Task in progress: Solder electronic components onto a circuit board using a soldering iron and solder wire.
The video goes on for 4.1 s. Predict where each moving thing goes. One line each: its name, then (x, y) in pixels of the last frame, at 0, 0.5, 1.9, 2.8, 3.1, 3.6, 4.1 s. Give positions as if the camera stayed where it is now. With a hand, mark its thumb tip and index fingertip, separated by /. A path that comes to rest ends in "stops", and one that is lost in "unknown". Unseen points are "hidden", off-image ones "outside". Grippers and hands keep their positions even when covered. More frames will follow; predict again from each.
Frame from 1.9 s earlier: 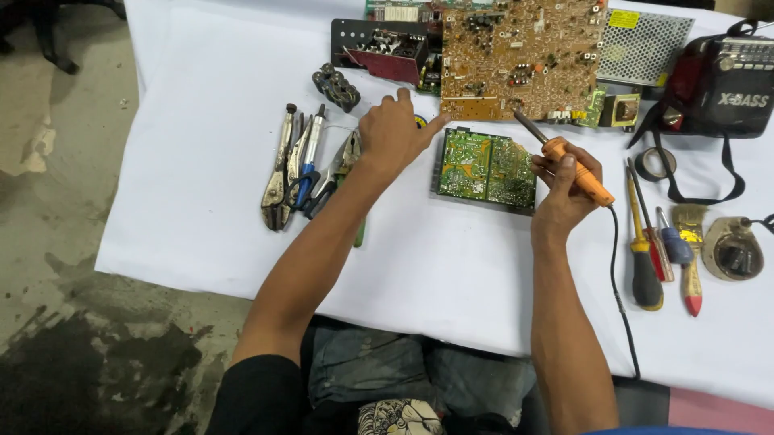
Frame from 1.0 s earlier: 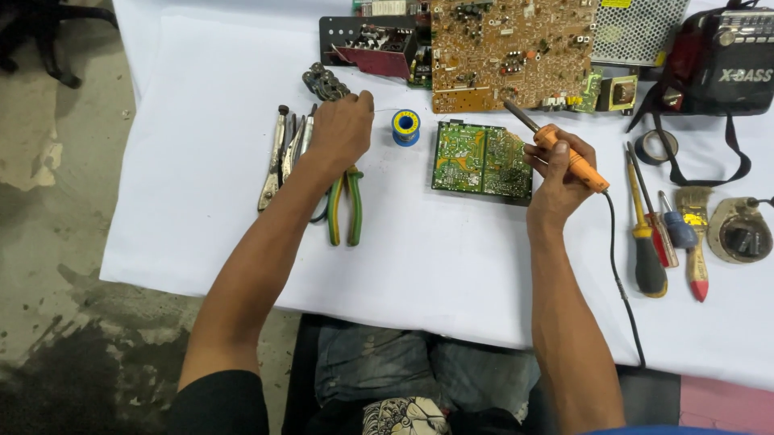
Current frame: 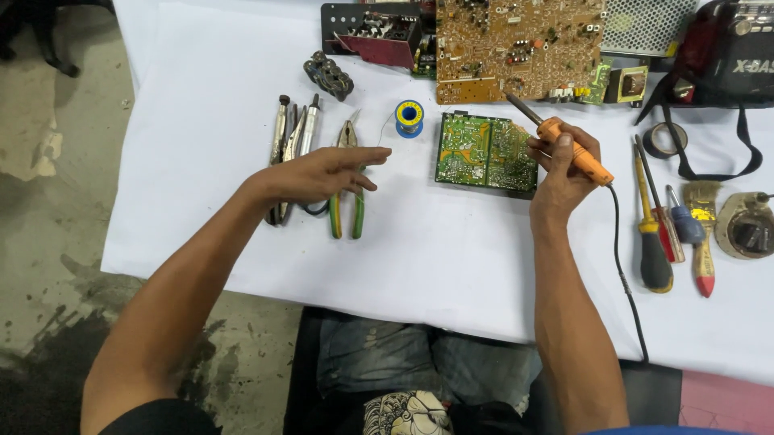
orange soldering iron: (565, 144) (561, 144) (513, 144) (518, 144) (517, 149) (549, 152) (575, 143)
thin solder wire strand: (383, 134) (393, 164) (469, 151) (461, 151) (470, 155) (460, 127) (464, 131)
left hand: (343, 179)/(391, 149) (390, 170)/(396, 165) (458, 157)/(459, 143) (455, 146)/(436, 148) (465, 144)/(471, 142) (464, 126)/(471, 123) (468, 132)/(471, 131)
right hand: (567, 134)/(565, 126) (562, 138)/(560, 125) (479, 152)/(508, 143) (490, 146)/(509, 142) (490, 149)/(509, 145) (510, 153)/(533, 145) (564, 144)/(584, 126)

